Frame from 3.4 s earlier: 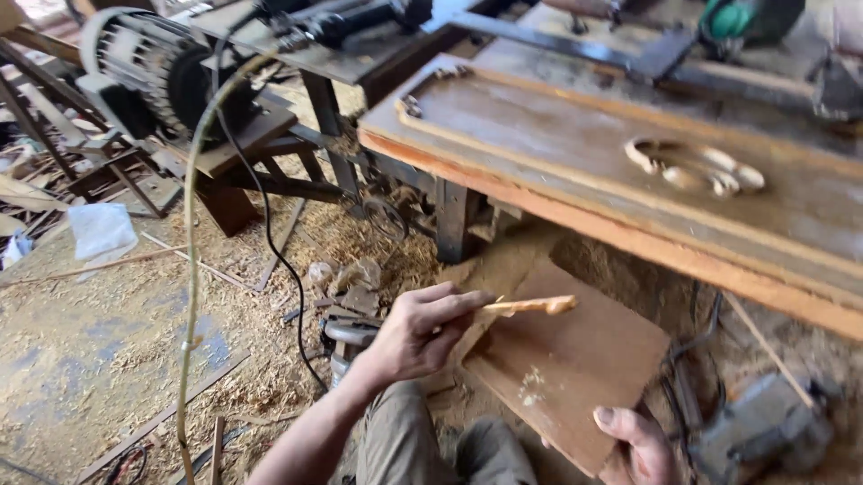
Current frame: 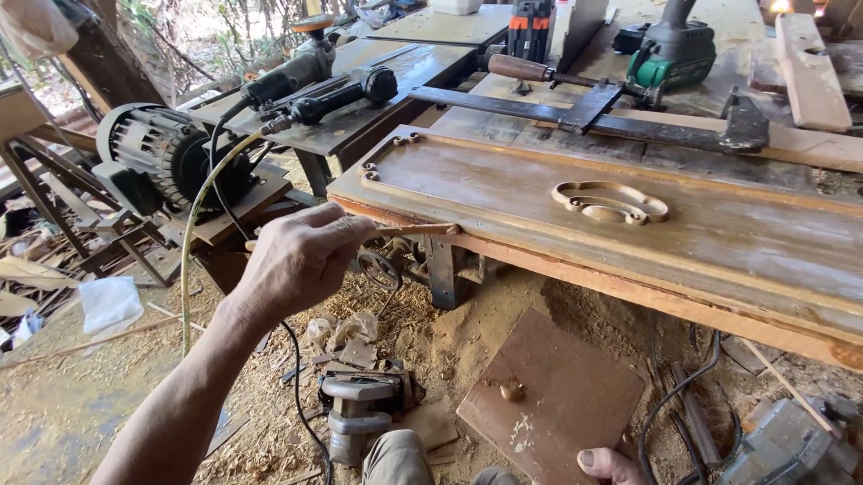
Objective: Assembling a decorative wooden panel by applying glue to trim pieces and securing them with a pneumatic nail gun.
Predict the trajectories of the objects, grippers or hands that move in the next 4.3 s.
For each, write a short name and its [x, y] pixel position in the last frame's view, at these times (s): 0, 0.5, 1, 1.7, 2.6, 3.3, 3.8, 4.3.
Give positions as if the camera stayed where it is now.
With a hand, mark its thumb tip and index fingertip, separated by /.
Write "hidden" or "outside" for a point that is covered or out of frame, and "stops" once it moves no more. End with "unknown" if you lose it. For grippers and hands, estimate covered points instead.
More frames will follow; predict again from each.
thin wooden glue stick: [394, 232] [475, 257] [509, 352] [447, 338] [535, 365] [497, 401] [479, 365] [480, 410]
square wooden glue palette board: hidden hidden [569, 406] [581, 422] [600, 421] [597, 427] [598, 437] [593, 429]
left hand: [356, 234]/[373, 233] [427, 262]/[450, 257] [465, 346]/[493, 339] [407, 343]/[435, 324] [507, 378]/[521, 363] [476, 398]/[474, 413] [445, 356]/[459, 354] [452, 392]/[451, 398]

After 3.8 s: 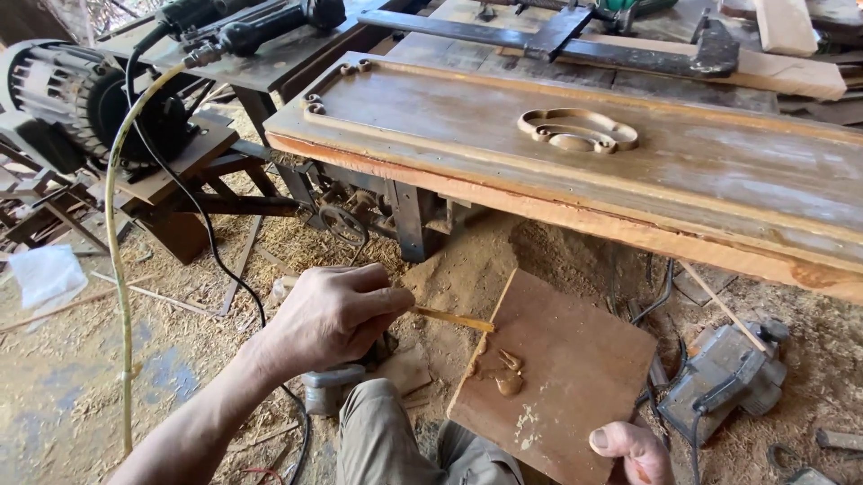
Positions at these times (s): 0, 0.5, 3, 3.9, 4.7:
thin wooden glue stick: [434, 315] [435, 360] [249, 163] [449, 197] [714, 293]
square wooden glue palette board: [556, 375] [551, 368] [566, 365] [637, 428] [713, 411]
left hand: [398, 308]/[414, 305] [405, 344]/[405, 351] [226, 167]/[232, 160] [418, 196]/[413, 202] [678, 296]/[667, 287]
right hand: [601, 426]/[591, 370] [597, 422]/[577, 384] [608, 420]/[596, 382] outside/[668, 448] outside/[771, 407]

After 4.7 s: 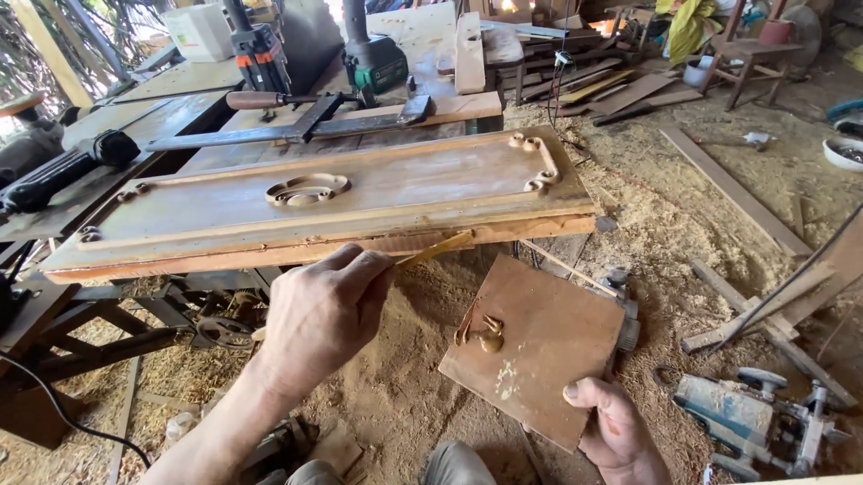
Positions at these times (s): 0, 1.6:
thin wooden glue stick: [418, 257] [325, 268]
left hand: [391, 268]/[392, 266] [302, 296]/[297, 279]
right hand: [574, 391]/[572, 327] [560, 377]/[566, 376]

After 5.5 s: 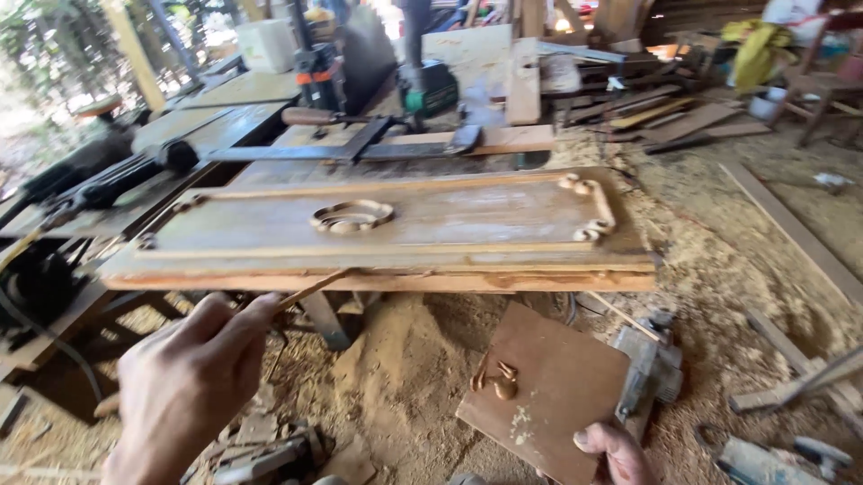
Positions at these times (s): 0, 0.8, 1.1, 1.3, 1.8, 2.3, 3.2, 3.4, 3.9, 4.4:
thin wooden glue stick: [297, 296] [479, 280] [521, 281] [549, 280] [583, 271] [579, 281] [561, 270] [567, 272] [590, 274] [607, 282]
square wooden glue palette board: [545, 388] [593, 363] [619, 350] [629, 348] [634, 351] [625, 353] [624, 353] stops
left hand: [260, 318]/[283, 301] [447, 296]/[450, 292] [483, 298]/[489, 290] [514, 296]/[505, 303] [548, 278]/[538, 286] [534, 279]/[563, 273] [533, 275]/[545, 274] [527, 267]/[540, 284] [564, 280]/[561, 287] [563, 284]/[588, 275]
right hand: [585, 439]/[569, 402] [639, 411]/[615, 355] [670, 397]/[639, 342] [680, 396]/[641, 343] [682, 408]/[664, 376] [669, 409]/[660, 344] [666, 407]/[648, 343] [667, 406]/[655, 340] [664, 404]/[633, 349] [662, 403]/[640, 366]

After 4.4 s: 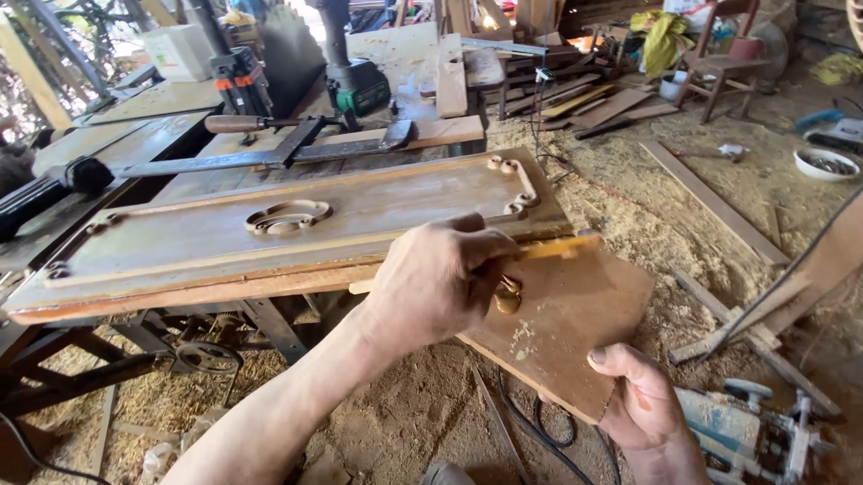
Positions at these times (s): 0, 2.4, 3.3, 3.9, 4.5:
thin wooden glue stick: [533, 251] [84, 309] [125, 410] [118, 422] [163, 409]
square wooden glue palette board: [560, 323] hidden [294, 394] [288, 405] [302, 405]
left hand: [494, 257]/[516, 246] [82, 334]/[88, 313] [96, 422]/[104, 408] [80, 431]/[94, 414] [135, 435]/[134, 413]

